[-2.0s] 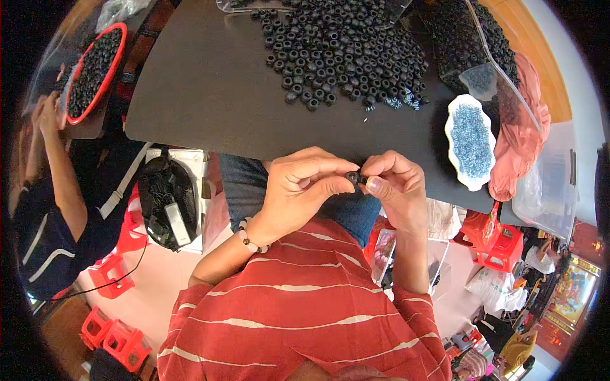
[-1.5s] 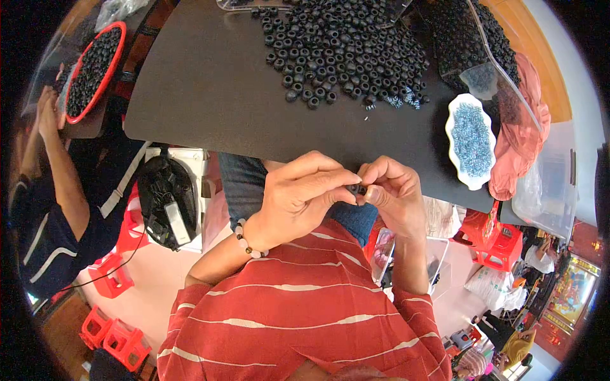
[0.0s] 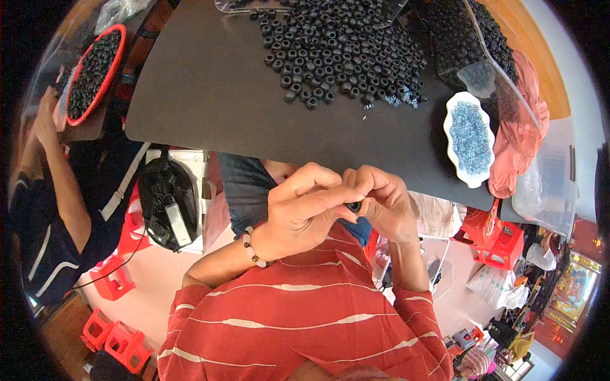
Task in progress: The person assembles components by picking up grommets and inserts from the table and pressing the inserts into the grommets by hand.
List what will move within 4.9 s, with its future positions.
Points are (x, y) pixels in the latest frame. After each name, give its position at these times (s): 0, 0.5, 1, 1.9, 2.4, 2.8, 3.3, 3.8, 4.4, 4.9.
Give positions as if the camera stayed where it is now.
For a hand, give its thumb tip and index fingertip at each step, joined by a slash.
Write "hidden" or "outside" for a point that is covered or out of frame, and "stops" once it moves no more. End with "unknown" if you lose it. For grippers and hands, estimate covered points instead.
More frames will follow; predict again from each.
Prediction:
black round grommet: (354, 206) (355, 190) (357, 193) (355, 190) hidden hidden hidden hidden hidden hidden
left hand: (347, 206)/(363, 194) (352, 197)/(356, 178) (354, 203)/(357, 181) (347, 197)/(355, 179) (345, 188)/(351, 175) (338, 180)/(342, 175) (334, 172)/(339, 162) (342, 166)/(344, 145) (328, 158)/(336, 144) (318, 157)/(337, 150)
right hand: (365, 207)/(352, 200) (382, 182)/(353, 183) (378, 185)/(354, 186) (365, 187)/(354, 191) (518, 74)/(517, 69) (410, 87)/(407, 78) (356, 69)/(353, 56) (355, 168)/(356, 154) (376, 113)/(378, 107) (375, 111)/(379, 107)

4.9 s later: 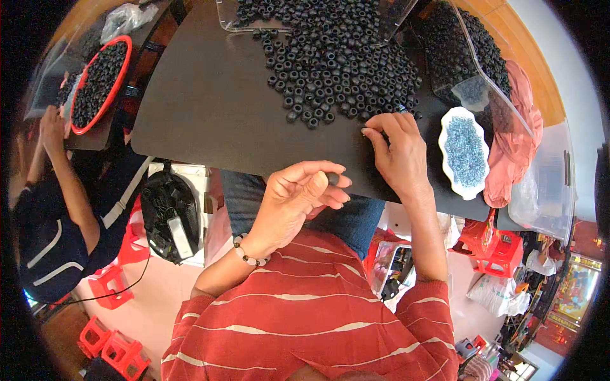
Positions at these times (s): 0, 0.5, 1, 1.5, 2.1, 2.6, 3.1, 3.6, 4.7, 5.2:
black round grommet: hidden hidden hidden hidden hidden hidden hidden (297, 124) hidden (309, 129)
left hand: (319, 176)/(337, 169) (312, 171)/(337, 176) (319, 177)/(340, 173) (346, 165)/(349, 151) (349, 153)/(348, 143) (302, 135)/(292, 107) (300, 133)/(291, 112) (298, 135)/(298, 116) (310, 165)/(318, 151) (315, 138)/(313, 126)
right hand: (372, 130)/(376, 127) (372, 141)/(376, 135) (368, 142)/(370, 138) (372, 146)/(374, 135) (390, 138)/(398, 128) (424, 93)/(427, 88) (339, 126)/(336, 113) (344, 137)/(346, 122) (373, 160)/(372, 150) (336, 249)/(343, 238)

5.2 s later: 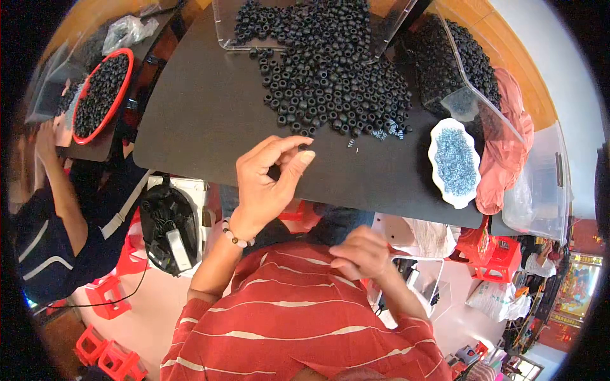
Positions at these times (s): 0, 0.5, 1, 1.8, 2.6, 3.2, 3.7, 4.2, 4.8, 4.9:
black round grommet: (303, 147) hidden hidden hidden hidden hidden (312, 137) (313, 140) (315, 148) (315, 148)
left hand: (309, 155)/(306, 144) (317, 153)/(310, 149) (317, 153)/(311, 148) (320, 153)/(313, 148) (316, 153)/(310, 148) (312, 143)/(306, 140) (312, 144)/(307, 134) (314, 148)/(311, 134) (322, 155)/(316, 138) (321, 155)/(316, 138)
right hand: (331, 259)/(337, 248) (373, 175)/(372, 177) (366, 169)/(365, 170) (363, 169)/(362, 170) (361, 174)/(362, 174) (357, 202)/(359, 199) (358, 198)/(359, 194) (372, 243)/(366, 240) (395, 146)/(396, 136) (390, 140)/(392, 130)

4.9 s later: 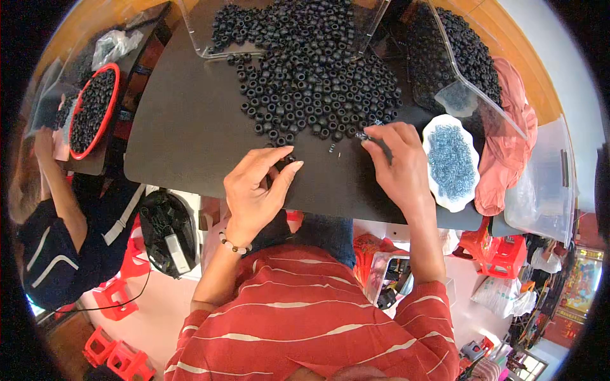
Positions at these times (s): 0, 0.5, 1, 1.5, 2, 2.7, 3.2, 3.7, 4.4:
black round grommet: (289, 158) (290, 163) (290, 168) (292, 169) (320, 205) (320, 206) (322, 214) (322, 215) (324, 225)
small metal spring: hidden hidden hidden (374, 147) hidden hidden hidden (357, 182) (326, 224)
left hand: (296, 165)/(289, 148) (295, 171)/(291, 153) (296, 176)/(293, 161) (296, 176)/(297, 161) (316, 213)/(322, 191) (312, 211)/(323, 193) (324, 228)/(322, 205) (323, 226)/(321, 207) (321, 233)/(326, 218)
right hand: (372, 144)/(374, 134) (368, 144)/(369, 137) (383, 150)/(381, 143) (389, 156)/(388, 148) (378, 154)/(379, 149) (378, 157)/(380, 151) (375, 159)/(375, 152) (358, 188)/(362, 181) (328, 229)/(331, 223)

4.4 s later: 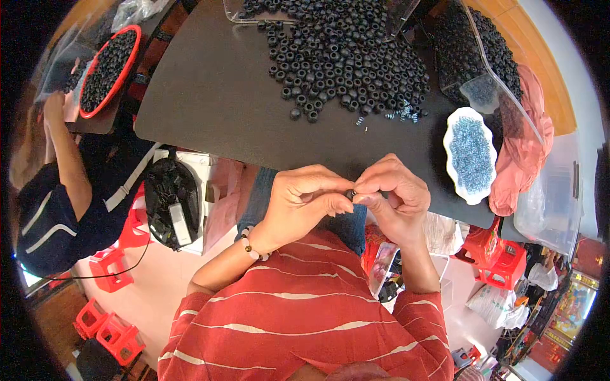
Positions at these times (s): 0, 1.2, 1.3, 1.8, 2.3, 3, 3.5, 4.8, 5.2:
black round grommet: (350, 194) (335, 179) (332, 178) (322, 169) stops
small metal spring: (354, 192) (336, 179) (333, 178) (323, 169) stops
left hand: (346, 203)/(353, 188) (333, 189)/(339, 174) (330, 188)/(336, 171) (320, 178)/(324, 162) (319, 176)/(324, 162) (320, 178)/(324, 166) stops
right hand: (354, 198)/(359, 192) (375, 157)/(374, 147) (386, 142)/(387, 134) (404, 103)/(400, 93) (410, 94)/(407, 87) (429, 126)/(428, 120) (420, 127)/(421, 119) (421, 57)/(419, 54) (432, 68)/(428, 65)

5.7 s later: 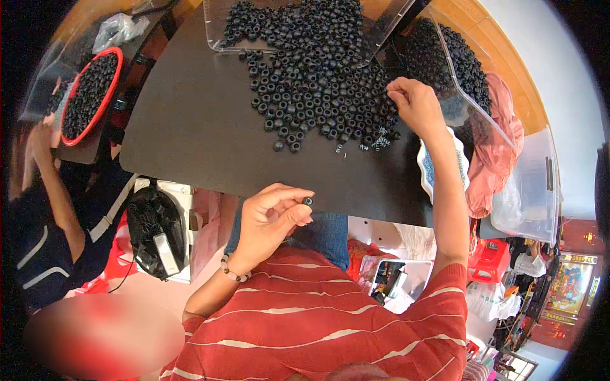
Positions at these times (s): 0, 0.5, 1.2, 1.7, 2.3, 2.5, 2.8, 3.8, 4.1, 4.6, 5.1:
black round grommet: (307, 201) (307, 201) (309, 201) (308, 200) (315, 197) (323, 196) (330, 199) (333, 202) (334, 205) (335, 212) (328, 211)
small metal spring: (308, 201) (308, 201) (310, 201) (308, 200) (316, 197) (325, 196) (334, 199) (337, 201) (338, 205) (338, 212) (332, 211)
small black insert: hidden hidden hidden hidden (377, 151) (371, 169) (369, 184) (361, 194) (354, 204) (344, 211) (344, 209)
left hand: (309, 210)/(311, 194) (308, 210)/(310, 195) (308, 210)/(311, 195) (308, 209)/(311, 195) (315, 206)/(318, 188) (322, 206)/(326, 188) (330, 209)/(334, 191) (333, 213)/(335, 194) (333, 217)/(337, 198) (332, 218)/(335, 204) (326, 218)/(328, 204)
right hand: (395, 93)/(394, 91) (390, 92)/(389, 87) (388, 93)/(386, 91) (398, 85)/(393, 85) (387, 147)/(368, 143) (384, 166)/(364, 162) (380, 177)/(362, 172) (369, 193)/(359, 186) (365, 204)/(357, 202) (353, 205)/(350, 211) (354, 204)/(350, 210)

